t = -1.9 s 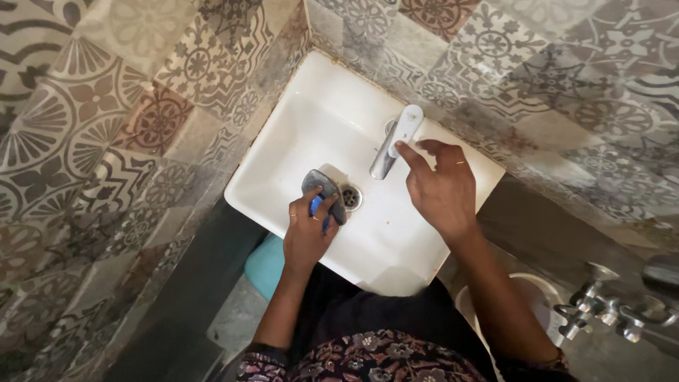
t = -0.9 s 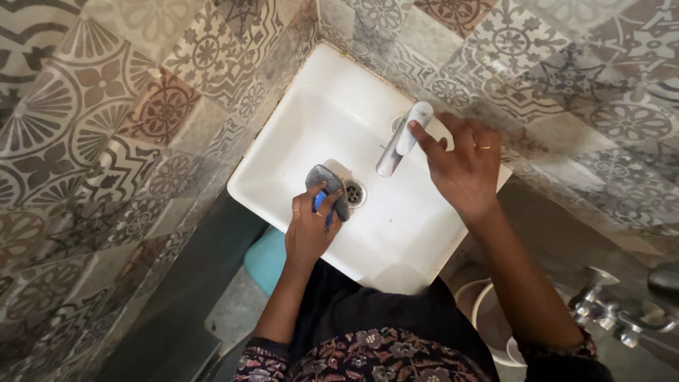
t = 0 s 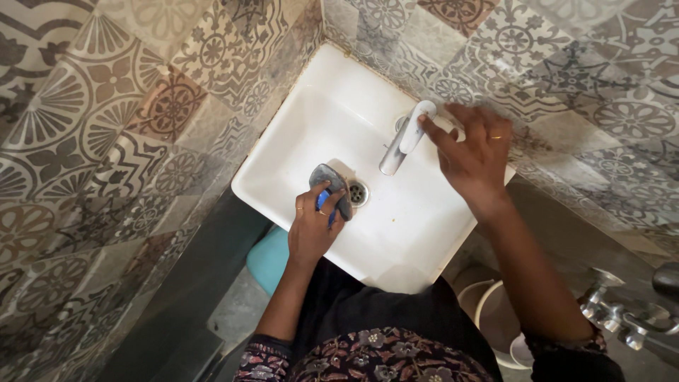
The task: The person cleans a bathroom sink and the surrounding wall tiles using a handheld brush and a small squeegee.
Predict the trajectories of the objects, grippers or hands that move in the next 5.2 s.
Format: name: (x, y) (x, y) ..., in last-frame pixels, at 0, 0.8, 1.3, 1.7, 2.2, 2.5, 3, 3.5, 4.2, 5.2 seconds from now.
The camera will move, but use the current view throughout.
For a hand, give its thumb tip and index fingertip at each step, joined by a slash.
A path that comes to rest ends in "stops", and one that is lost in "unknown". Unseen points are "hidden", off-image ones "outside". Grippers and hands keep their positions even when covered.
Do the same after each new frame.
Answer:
grey scrub brush with blue handle: (329, 194) (329, 195) (329, 195) (330, 196) (332, 194) (334, 164) (335, 146) (323, 179) (325, 188) (323, 185)
chrome faucet lever handle: (419, 124) (419, 124) (419, 124) (419, 124) (419, 124) (419, 124) (423, 122) (437, 123) stops
left hand: (339, 215)/(343, 192) (339, 216)/(343, 195) (338, 214)/(343, 196) (340, 215)/(344, 196) (339, 215)/(343, 194) (337, 183)/(334, 156) (334, 160)/(329, 130) (321, 192)/(311, 167) (329, 200)/(324, 177) (329, 199)/(325, 174)
right hand: (453, 133)/(422, 121) (440, 149)/(401, 142) (430, 179)/(422, 155) (431, 154)/(429, 119) (405, 225)/(393, 212) (413, 227)/(420, 223) (397, 152)/(446, 113) (433, 157)/(452, 100) (370, 155)/(375, 157) (413, 172)/(409, 171)

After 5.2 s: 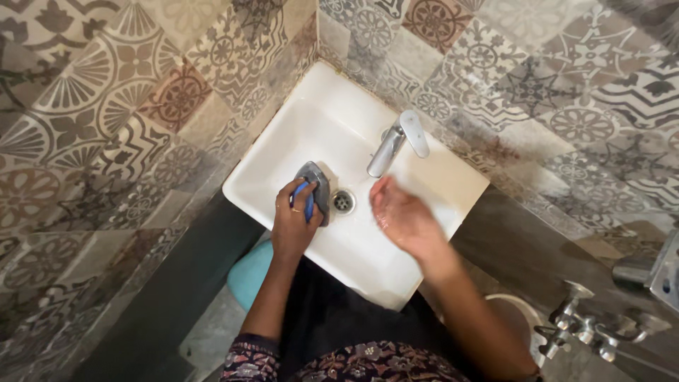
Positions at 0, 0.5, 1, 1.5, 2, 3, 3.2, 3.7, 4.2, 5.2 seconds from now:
right hand: (395, 181)/(392, 180) (451, 104)/(443, 107) (345, 167)/(366, 136) (327, 228)/(338, 209) (382, 167)/(372, 164) (441, 97)/(434, 102) (401, 132)/(393, 130) (340, 233)/(336, 219) (390, 182)/(391, 181) (416, 182)/(412, 185)

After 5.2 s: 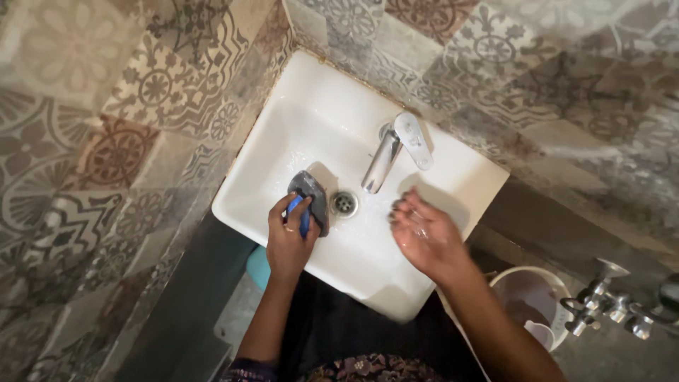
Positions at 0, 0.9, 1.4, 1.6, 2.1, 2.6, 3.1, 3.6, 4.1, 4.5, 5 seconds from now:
chrome faucet lever handle: (414, 141) (414, 141) (400, 133) (397, 143) stops
right hand: (416, 191)/(412, 195) (376, 130)/(370, 132) (367, 126)/(376, 104) (377, 255)/(376, 239) (488, 193)/(489, 182) (476, 192)/(472, 177) (439, 216)/(428, 205) (394, 196)/(372, 176) (395, 197)/(377, 181) (396, 204)/(377, 187) (399, 197)/(377, 183)

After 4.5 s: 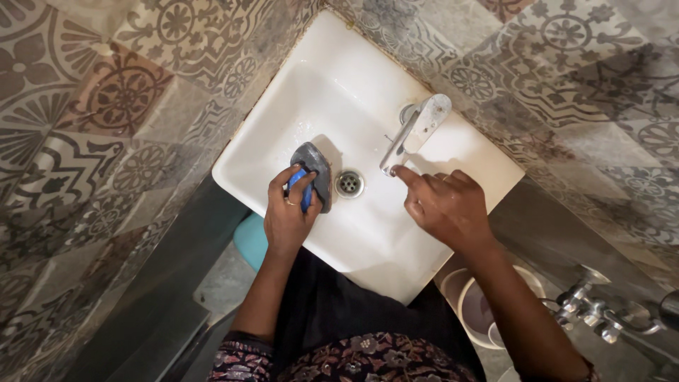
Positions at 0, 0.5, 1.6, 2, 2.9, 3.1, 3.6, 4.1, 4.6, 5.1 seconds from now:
chrome faucet lever handle: (428, 122) (428, 122) (428, 122) (428, 122) (432, 119) (442, 125) stops
left hand: (315, 194)/(311, 174) (315, 195)/(312, 175) (315, 196)/(313, 175) (316, 195)/(313, 175) (316, 197)/(314, 176) (317, 195)/(314, 175) (317, 192)/(314, 174) (316, 192)/(313, 172) (303, 192)/(291, 186) (303, 192)/(292, 189)
right hand: (415, 186)/(399, 166) (418, 179)/(398, 161) (416, 182)/(395, 168) (419, 181)/(397, 164) (405, 159)/(417, 147) (454, 164)/(457, 163) (397, 157)/(384, 155) (430, 176)/(411, 180) (426, 141)/(413, 136) (454, 146)/(423, 116)

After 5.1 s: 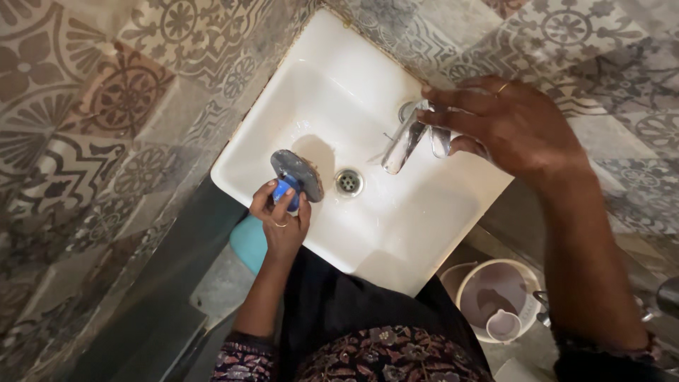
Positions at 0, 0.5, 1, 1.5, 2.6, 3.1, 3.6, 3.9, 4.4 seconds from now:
grey scrub brush with blue handle: (294, 179) (295, 180) (324, 184) (420, 192) (439, 152) (464, 157) (463, 184) (425, 146) (391, 141)
chrome faucet lever handle: (439, 127) (425, 118) (408, 115) stops
left hand: (301, 194)/(290, 191) (303, 194)/(290, 192) (326, 201)/(307, 175) (425, 225)/(424, 177) (315, 198)/(313, 175) (313, 196)/(299, 169) (315, 196)/(303, 168) stops
right hand: (452, 144)/(421, 114) (423, 145)/(439, 105) (388, 223)/(391, 204) (404, 235)/(424, 188) (431, 158)/(440, 131) (461, 159)/(475, 135) (456, 195)/(468, 170) (420, 158)/(431, 134) (384, 154)/(384, 137)

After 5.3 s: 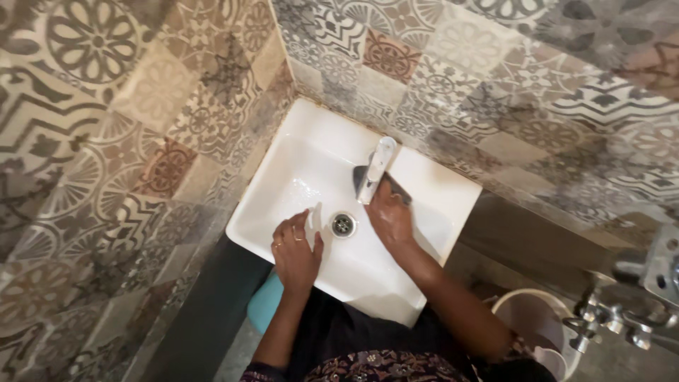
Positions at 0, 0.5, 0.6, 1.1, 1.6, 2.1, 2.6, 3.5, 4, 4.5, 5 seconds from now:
grey scrub brush with blue handle: (380, 186) (315, 130) (312, 121) (277, 134) (288, 104) (336, 133) (289, 104) (279, 117) (280, 121) (278, 134) (243, 206)
left hand: (317, 235)/(304, 210) (274, 225)/(265, 207) (258, 213)/(250, 196) (252, 204)/(243, 192) (250, 204)/(241, 190) (250, 202)/(243, 189) (251, 206)/(243, 191) (247, 204)/(240, 189) (251, 204)/(237, 194) (233, 275)/(223, 264) (240, 260)/(232, 248)
right hand: (370, 201)/(380, 178) (305, 135)/(325, 121) (300, 126)/(320, 112) (280, 143)/(281, 131) (293, 106)/(292, 90) (331, 145)/(346, 127) (291, 108)/(294, 101) (278, 119)/(286, 112) (286, 129)/(270, 119) (266, 154)/(267, 150) (242, 228)/(230, 216)

